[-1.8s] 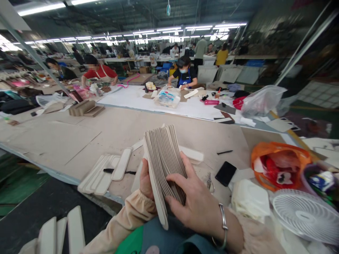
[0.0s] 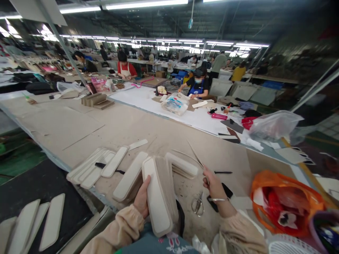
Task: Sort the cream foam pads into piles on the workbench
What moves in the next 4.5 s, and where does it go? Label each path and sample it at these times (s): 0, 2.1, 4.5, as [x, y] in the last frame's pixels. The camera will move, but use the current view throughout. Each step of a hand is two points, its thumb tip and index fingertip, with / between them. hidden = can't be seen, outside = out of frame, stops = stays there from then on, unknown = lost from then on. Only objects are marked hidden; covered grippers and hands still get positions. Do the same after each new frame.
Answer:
thick stack of cream foam pads: [160, 194] [135, 177] [135, 177]
left hand: [153, 177]/[162, 180] [154, 197]/[149, 183] [123, 165]/[131, 168]

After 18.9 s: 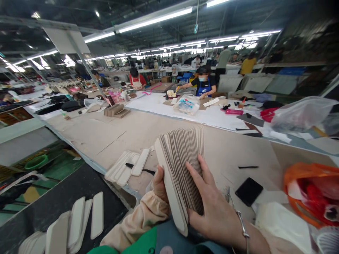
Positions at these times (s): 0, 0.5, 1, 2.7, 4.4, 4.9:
thick stack of cream foam pads: [181, 173] [187, 177] [189, 182] hidden [176, 179] [182, 183]
left hand: [161, 166]/[180, 163] [168, 167]/[188, 165] [172, 169]/[191, 168] [144, 156]/[139, 154] [164, 169]/[163, 162] [155, 173]/[152, 169]
right hand: [194, 208]/[188, 165] [201, 210]/[199, 164] [194, 204]/[211, 163] unknown

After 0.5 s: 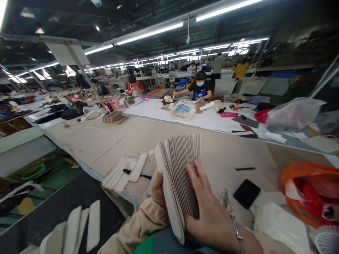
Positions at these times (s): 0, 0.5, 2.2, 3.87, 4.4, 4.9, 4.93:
thick stack of cream foam pads: [179, 180] [181, 185] hidden [173, 184] [179, 188] [173, 183] [173, 182]
black fabric strap: [146, 176] [146, 176] [146, 176] [146, 176] [149, 174] [153, 176] [152, 176]
left hand: [161, 171]/[180, 168] [164, 173]/[183, 171] [141, 161]/[137, 159] [160, 173]/[160, 166] [153, 178]/[150, 174] [152, 173]/[152, 175] [152, 173]/[151, 175]
right hand: [191, 212]/[189, 167] [186, 207]/[200, 165] unknown

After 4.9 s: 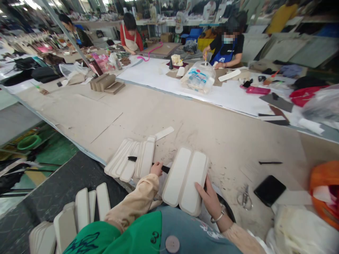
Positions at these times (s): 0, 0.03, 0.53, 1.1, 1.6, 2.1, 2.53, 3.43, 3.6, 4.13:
black fabric strap: [165, 169] [164, 169] [159, 174] [177, 182] [189, 184] [288, 244] hidden [177, 208] [167, 203] [170, 189]
left hand: [162, 162]/[160, 162] [161, 162]/[160, 162] [163, 163]/[164, 158] [162, 158]/[158, 149] [141, 148]/[141, 149] [171, 157]/[173, 157] [186, 161]/[188, 166] [186, 161]/[187, 174] [185, 168]/[187, 175] [177, 166]/[176, 168]
right hand: [197, 183]/[204, 170] [196, 183]/[203, 170] [196, 185]/[202, 172] [212, 188]/[215, 180] [225, 204]/[223, 200] [237, 185]/[230, 178] [206, 160]/[197, 151] [184, 182]/[183, 190] [184, 182]/[184, 185] [185, 172]/[180, 165]

